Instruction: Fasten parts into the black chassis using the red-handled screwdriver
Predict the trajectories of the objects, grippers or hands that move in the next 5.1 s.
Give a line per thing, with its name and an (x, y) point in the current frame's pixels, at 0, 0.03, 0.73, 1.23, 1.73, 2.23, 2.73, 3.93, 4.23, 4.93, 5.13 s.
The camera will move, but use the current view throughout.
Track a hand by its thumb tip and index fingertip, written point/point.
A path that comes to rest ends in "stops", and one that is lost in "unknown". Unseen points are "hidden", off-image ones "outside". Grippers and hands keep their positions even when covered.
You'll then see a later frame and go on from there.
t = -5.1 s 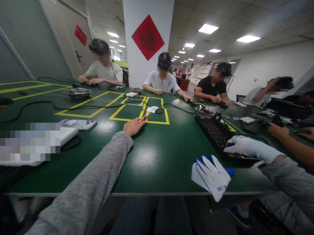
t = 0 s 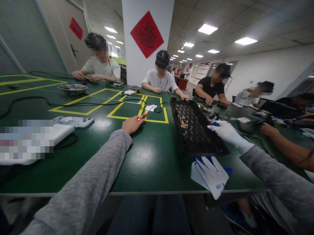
black chassis: (196, 127) (192, 128) (161, 136) (161, 140) (160, 136) stops
red-handled screwdriver: (142, 117) (142, 117) (141, 115) (163, 120) (189, 117) (183, 123) (180, 130) hidden hidden hidden hidden
small circuit board with metal ports: (184, 123) (184, 123) (184, 123) (184, 123) (184, 123) (184, 123) (184, 123) (184, 123) (156, 127) (168, 123) (166, 123)
left hand: (144, 120)/(139, 122) (144, 120)/(139, 122) (143, 118)/(138, 122) (163, 123)/(162, 115) (147, 120)/(149, 113) (147, 118)/(150, 120) (151, 122)/(151, 119) (150, 121)/(151, 118) (150, 120)/(151, 118) (150, 120)/(152, 118) (155, 130)/(155, 127)
right hand: (209, 127)/(212, 131) (203, 128)/(207, 132) (175, 133)/(178, 137) (167, 119)/(165, 111) (183, 116)/(182, 112) (180, 123)/(179, 116) (182, 128)/(176, 123) (161, 127)/(156, 121) (153, 130)/(151, 123) (169, 124)/(172, 124) (170, 125)/(172, 124)

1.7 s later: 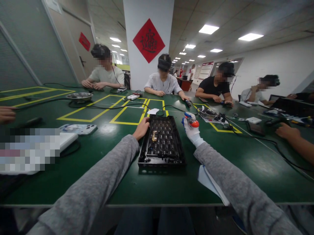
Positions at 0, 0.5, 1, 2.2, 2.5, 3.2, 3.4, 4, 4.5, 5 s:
red-handled screwdriver: (191, 121) (185, 127) (182, 134) hidden hidden hidden hidden hidden hidden hidden
small circuit board with metal ports: (155, 136) (155, 136) (155, 136) (155, 136) (155, 133) (167, 129) (165, 129) (162, 132) (165, 136) (164, 137)
left hand: (148, 124)/(150, 117) (148, 122)/(152, 124) (152, 126)/(152, 123) (151, 125)/(153, 122) (151, 125)/(152, 122) (151, 125)/(153, 122) (156, 135)/(157, 132) (156, 142)/(160, 131) (152, 137)/(157, 134) (155, 140)/(155, 135)
right hand: (184, 119)/(184, 115) (183, 126)/(180, 120) (184, 131)/(178, 126) (162, 131)/(157, 126) (154, 134)/(152, 128) (170, 128)/(173, 129) (171, 129)/(173, 129) (169, 132)/(166, 128) (168, 135)/(167, 132) (164, 139)/(170, 135)

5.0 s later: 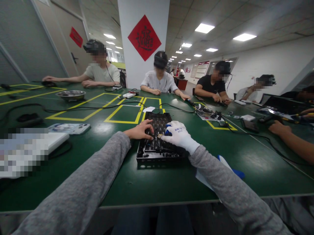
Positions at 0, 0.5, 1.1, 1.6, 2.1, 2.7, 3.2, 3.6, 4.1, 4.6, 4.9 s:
small circuit board with metal ports: (161, 136) (161, 133) (149, 154) stops
left hand: (152, 139)/(152, 133) (148, 139)/(151, 135) (151, 126)/(152, 126) (146, 125)/(148, 118) (145, 126)/(147, 119) (146, 125)/(148, 118) (147, 124)/(150, 123) stops
right hand: (161, 138)/(167, 133) (163, 133)/(167, 134) (155, 154)/(155, 152) stops

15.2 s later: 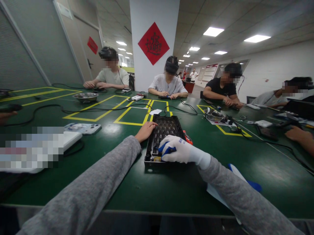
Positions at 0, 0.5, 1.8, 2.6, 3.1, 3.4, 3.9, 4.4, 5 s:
red-handled screwdriver: (188, 138) (188, 138) (188, 138) (188, 138) (188, 138) (188, 140) (189, 141) (186, 135) (181, 125)
right hand: (163, 160)/(164, 157) (163, 160)/(164, 157) (163, 160)/(163, 157) (164, 161)/(164, 158) (171, 135)/(163, 131) (185, 128)/(185, 119) (191, 140)/(186, 137) unknown

